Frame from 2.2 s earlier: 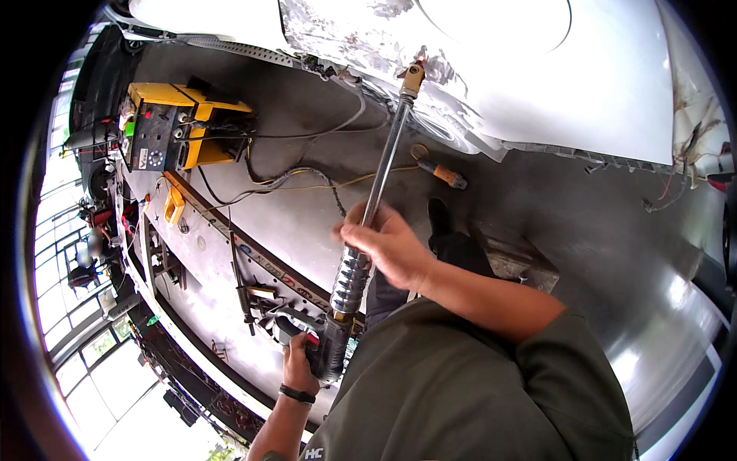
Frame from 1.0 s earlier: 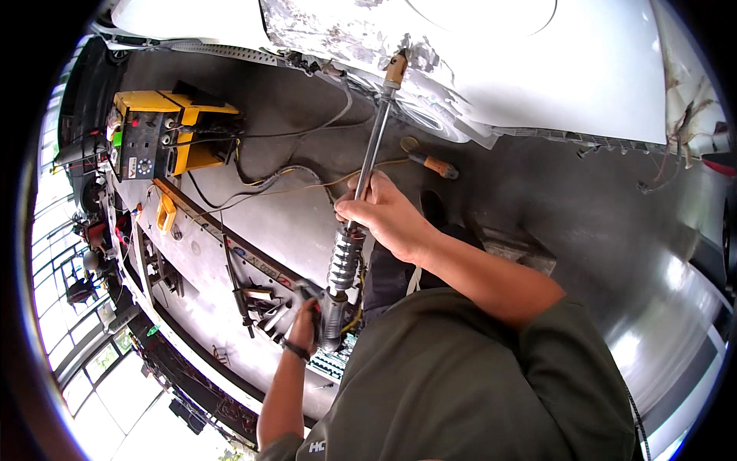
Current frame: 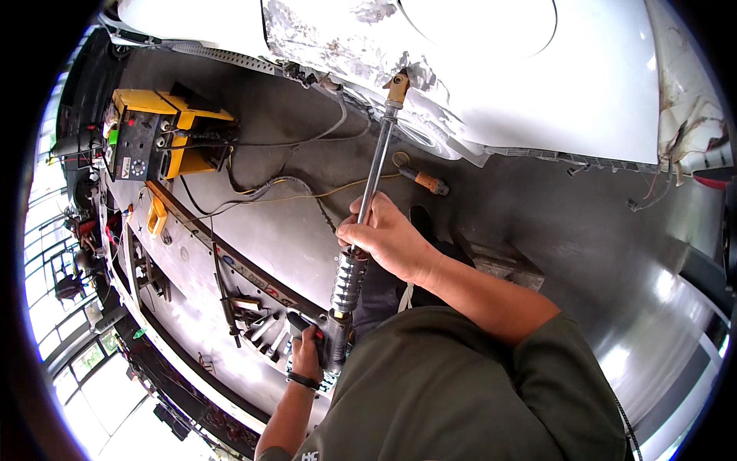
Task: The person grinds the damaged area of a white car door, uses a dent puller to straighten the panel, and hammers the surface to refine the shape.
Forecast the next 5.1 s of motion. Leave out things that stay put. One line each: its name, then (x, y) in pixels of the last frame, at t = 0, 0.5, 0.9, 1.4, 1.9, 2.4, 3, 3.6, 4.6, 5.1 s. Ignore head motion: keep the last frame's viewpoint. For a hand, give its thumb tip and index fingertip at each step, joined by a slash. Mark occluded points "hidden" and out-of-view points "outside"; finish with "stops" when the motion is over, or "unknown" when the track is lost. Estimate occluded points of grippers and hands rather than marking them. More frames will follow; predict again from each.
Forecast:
left hand: (314, 330)/(316, 327) (305, 334)/(311, 338) (292, 340)/(310, 338) (303, 333)/(319, 332) (304, 323)/(312, 322) (305, 327)/(322, 325) (304, 335)/(317, 337) (308, 329)/(322, 330) (294, 327)/(295, 323) (313, 320)/(327, 323)
right hand: (344, 231)/(352, 225) (339, 229)/(348, 214) (326, 239)/(330, 235) (330, 236)/(330, 238) (327, 238)/(334, 219) (336, 250)/(343, 232) (331, 246)/(336, 235) (336, 236)/(336, 233) (334, 245)/(344, 228) (340, 249)/(352, 239)

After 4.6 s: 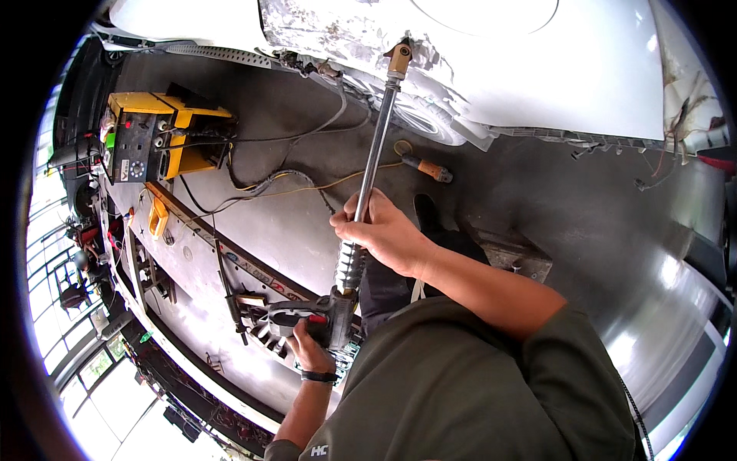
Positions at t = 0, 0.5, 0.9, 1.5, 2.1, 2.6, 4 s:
slide hammer dent puller: (364, 199) (370, 201) (369, 198) (368, 201) (365, 196) (370, 200) (383, 200)
left hand: (301, 320)/(302, 316) (320, 312)/(335, 315) (318, 316)/(330, 316) (309, 314)/(328, 311) (294, 310)/(302, 306) (331, 297)/(349, 311) (333, 313)/(346, 313)
right hand: (341, 230)/(350, 213) (347, 234)/(360, 223) (344, 230)/(357, 221) (337, 201)/(346, 207) (334, 209)/(337, 205) (342, 228)/(348, 225) (369, 142)/(370, 154)

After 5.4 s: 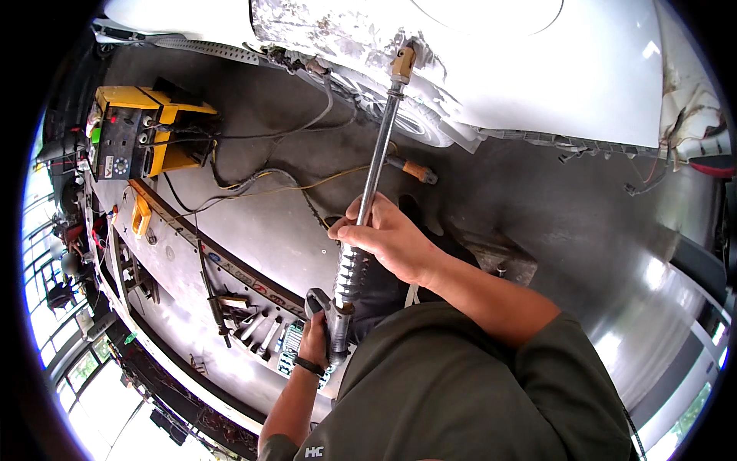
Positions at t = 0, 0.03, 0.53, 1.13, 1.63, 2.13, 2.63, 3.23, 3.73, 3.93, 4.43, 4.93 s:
slide hammer dent puller: (367, 202) (368, 200) (366, 209) (382, 238) (366, 207) (356, 218) (370, 239) (354, 218) (352, 226) (354, 224) (363, 211) (358, 208)
left hand: (320, 311)/(337, 314) (320, 312)/(336, 315) (317, 317)/(333, 319) (313, 327)/(323, 329) (317, 322)/(325, 322) (298, 334)/(312, 332) (291, 337)/(301, 336) (292, 320)/(303, 325) (290, 338)/(304, 334) (288, 344)/(303, 340) (304, 337)/(302, 329) (294, 332)/(287, 321)
right hand: (342, 234)/(353, 222) (343, 234)/(352, 221) (339, 186)/(344, 187) (346, 249)/(350, 250) (332, 230)/(333, 232) (357, 135)/(347, 146) (330, 257)/(332, 259) (317, 220)/(321, 222) (347, 136)/(337, 143) (346, 153)/(342, 162) (335, 194)/(329, 195) (324, 219)/(323, 217)

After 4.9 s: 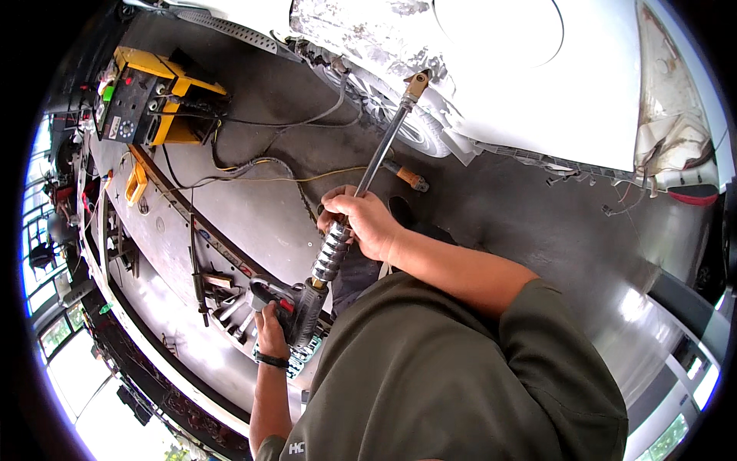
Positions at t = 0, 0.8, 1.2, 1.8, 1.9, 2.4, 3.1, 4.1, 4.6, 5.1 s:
slide hammer dent puller: (358, 198) (367, 197) (359, 204) (358, 205) (356, 205) (360, 224) (358, 213) (355, 210) stops
left hand: (280, 311)/(274, 300) (302, 297)/(294, 291) (302, 296)/(310, 304) (294, 296)/(310, 300) (293, 296)/(307, 299) (293, 306)/(299, 309) (294, 303)/(294, 310) (276, 338)/(270, 324) (275, 319)/(273, 316) (262, 314)/(265, 318)
right hand: (331, 200)/(329, 199) (356, 178)/(363, 169) (356, 186)/(361, 177) (347, 193)/(349, 195) (331, 206)/(332, 207) (328, 225)/(328, 227) (325, 221)/(326, 221) (373, 120)/(360, 125) (321, 213)/(317, 216) (320, 209)/(311, 212)

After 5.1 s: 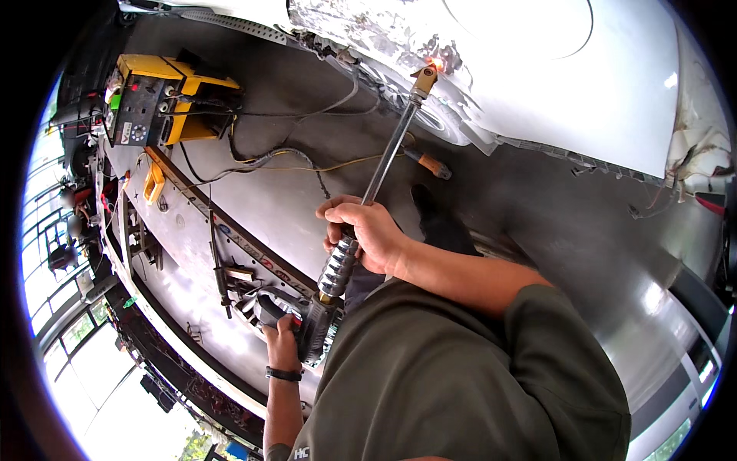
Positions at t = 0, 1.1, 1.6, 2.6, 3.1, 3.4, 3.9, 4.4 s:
slide hammer dent puller: (366, 206) (365, 205) (358, 205) (367, 207) (370, 206) (374, 207) (408, 207) (435, 209)
left hand: (280, 313)/(284, 316) (297, 320)/(288, 307) (274, 313)/(282, 312) (301, 320)/(291, 303) (289, 312)/(295, 317) (307, 317)/(299, 304) (347, 320)/(347, 308) (367, 313)/(363, 312)
right hand: (332, 214)/(323, 217) (330, 211)/(328, 212) (354, 153)/(340, 156) (332, 213)/(330, 215) (334, 213)/(332, 215) (340, 206)/(336, 216) (371, 196)/(383, 226) (384, 206)/(398, 233)

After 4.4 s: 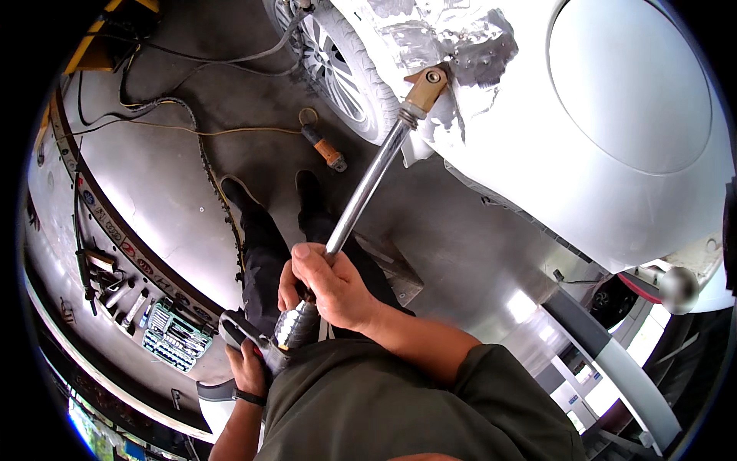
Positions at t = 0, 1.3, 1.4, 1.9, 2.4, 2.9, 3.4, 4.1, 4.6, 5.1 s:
slide hammer dent puller: (343, 232) (346, 221) (347, 220) (345, 217) (346, 220) (347, 218) (344, 221) (340, 202) (345, 212) (343, 208)
left hand: (247, 340)/(241, 334) (244, 350)/(230, 343) (249, 350)/(234, 343) (249, 347)/(239, 343) (248, 348)/(238, 343) (248, 347)/(239, 340) (247, 345)/(241, 342) (243, 374)/(246, 357) (265, 388)/(259, 362) (270, 388)/(261, 361)
right hand: (294, 245)/(308, 283) (324, 213)/(329, 254) (322, 210)/(327, 252) (315, 216)/(325, 256) (317, 215)/(327, 255) (316, 214)/(326, 255) (318, 218)/(328, 260) (356, 187)/(337, 233) (369, 193)/(347, 243) (362, 195)/(346, 244)

